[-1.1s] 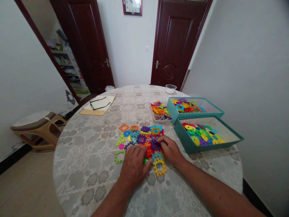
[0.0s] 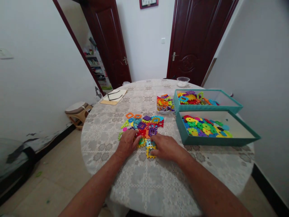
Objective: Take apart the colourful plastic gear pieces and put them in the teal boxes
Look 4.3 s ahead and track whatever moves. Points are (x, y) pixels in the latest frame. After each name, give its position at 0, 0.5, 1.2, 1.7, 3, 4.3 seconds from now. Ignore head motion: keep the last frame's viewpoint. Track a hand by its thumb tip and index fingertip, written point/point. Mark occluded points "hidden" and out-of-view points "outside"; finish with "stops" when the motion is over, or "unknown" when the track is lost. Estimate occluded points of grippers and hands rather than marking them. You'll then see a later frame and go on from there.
yellow square frame with light blue gear ring: (151, 149) (151, 146) (150, 145) (152, 136) (156, 128) (149, 131)
left hand: (140, 137)/(139, 134) (137, 136)/(139, 135) (123, 130)/(125, 128) (123, 130)/(127, 129) (126, 132)/(128, 130) (138, 137)/(140, 130)
right hand: (153, 151)/(151, 143) (154, 141)/(151, 140) (153, 143)/(151, 141) (151, 135)/(150, 135) (157, 128)/(157, 128) (151, 130)/(149, 128)

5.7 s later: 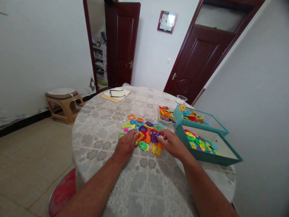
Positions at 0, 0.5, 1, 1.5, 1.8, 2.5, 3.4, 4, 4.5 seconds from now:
purple square frame: (155, 137) (158, 136) (153, 143) (158, 138) (157, 138) (155, 139) hidden hidden hidden
yellow square frame: (139, 137) (140, 135) (147, 142) (153, 138) (153, 137) (149, 143) hidden hidden hidden
lime green square frame: (121, 136) (121, 136) (121, 136) (129, 138) (134, 139) (146, 142) hidden hidden hidden
left hand: (138, 135)/(139, 135) (138, 135)/(138, 129) (144, 142)/(146, 139) (125, 143)/(129, 135) (126, 138)/(128, 128) (145, 148)/(149, 135) (140, 139)/(141, 139) (139, 144)/(140, 140) (137, 144)/(135, 137)
right hand: (160, 138)/(156, 134) (159, 137)/(156, 136) (149, 148)/(147, 140) (156, 140)/(156, 133) (156, 140)/(156, 133) (152, 143)/(150, 135) (194, 115)/(190, 112) (181, 120)/(179, 119) (158, 143)/(157, 141)

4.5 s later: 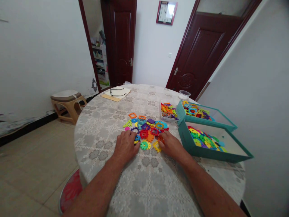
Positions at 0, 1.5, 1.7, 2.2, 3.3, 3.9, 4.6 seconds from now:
yellow square frame: (158, 146) (158, 146) (158, 146) (158, 146) (155, 142) (158, 139) (140, 151)
red gear ring: (159, 137) (164, 135) (164, 134) (168, 112) hidden hidden hidden
orange toothed piece: hidden (163, 136) (163, 135) (164, 110) hidden hidden hidden
left hand: (138, 142)/(137, 136) (141, 146)/(140, 134) (141, 145)/(141, 136) (133, 139)/(136, 131) (136, 138)/(139, 134) (136, 136)/(137, 134) (130, 136)/(134, 134)
right hand: (160, 141)/(159, 139) (163, 138)/(164, 139) (162, 136)/(163, 137) (167, 115)/(165, 110) (154, 143)/(154, 145) (156, 140)/(154, 140) (141, 154)/(139, 152)

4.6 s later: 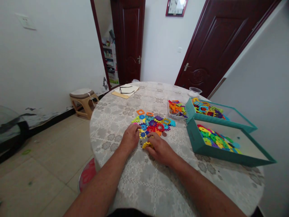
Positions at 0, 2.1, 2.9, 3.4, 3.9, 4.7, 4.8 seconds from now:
green round gear: (151, 140) (151, 140) (156, 142) (149, 142) (148, 142) (192, 121) (203, 121)
small dark blue gear: hidden (144, 138) (144, 138) hidden hidden hidden (199, 135)
left hand: (138, 131)/(141, 129) (142, 133)/(144, 133) (142, 136)/(147, 135) (143, 136)/(147, 133) (148, 134)/(148, 132) (147, 138)/(148, 135) (149, 142)/(150, 138)
right hand: (148, 148)/(147, 146) (179, 103)/(182, 100) (154, 144)/(153, 142) (147, 145)/(147, 140) (147, 145)/(148, 139) (189, 121)/(186, 117) (201, 121)/(198, 118)

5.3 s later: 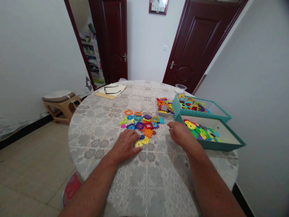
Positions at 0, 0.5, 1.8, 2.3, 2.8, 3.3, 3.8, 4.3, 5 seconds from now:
small dark blue gear: (175, 136) (166, 139) (142, 141) (145, 140) (179, 120) hidden hidden hidden hidden
small blue disc: (142, 137) (142, 137) hidden (148, 138) (178, 117) hidden hidden hidden hidden
left hand: (141, 149)/(142, 140) (140, 147)/(141, 140) (140, 146)/(143, 141) (140, 146)/(142, 141) (136, 146)/(136, 141) (135, 145)/(139, 137) (139, 142)/(139, 143) (139, 141)/(141, 139) (138, 138)/(138, 138)
right hand: (172, 129)/(169, 128) (168, 134)/(163, 130) (146, 143)/(144, 139) (151, 141)/(149, 141) (179, 121)/(178, 119) (155, 133)/(155, 132) (146, 141)/(147, 139) (142, 142)/(139, 141) (177, 121)/(174, 114)

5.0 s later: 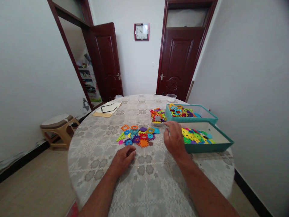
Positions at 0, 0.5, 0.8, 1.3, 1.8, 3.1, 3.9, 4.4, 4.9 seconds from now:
orange gear: (144, 143) (143, 142) (149, 138) (155, 135) (152, 129) (153, 130) (159, 118) (156, 117) (163, 108)
red square frame: (144, 137) (150, 136) (154, 135) (160, 134) (156, 127) (157, 129) (162, 116) (158, 116) (165, 112)
left hand: (136, 152)/(136, 152) (136, 152)/(137, 152) (136, 152)/(137, 152) (136, 153)/(137, 153) (135, 154)/(137, 153) (135, 153)/(137, 154) (141, 151)/(142, 149) stops
right hand: (168, 130)/(164, 124) (143, 147)/(142, 138) (150, 139)/(148, 135) (157, 134)/(157, 133) (154, 129)/(153, 129) (155, 129)/(155, 127) (159, 118)/(159, 118) (156, 118)/(157, 118) (163, 109)/(164, 110)

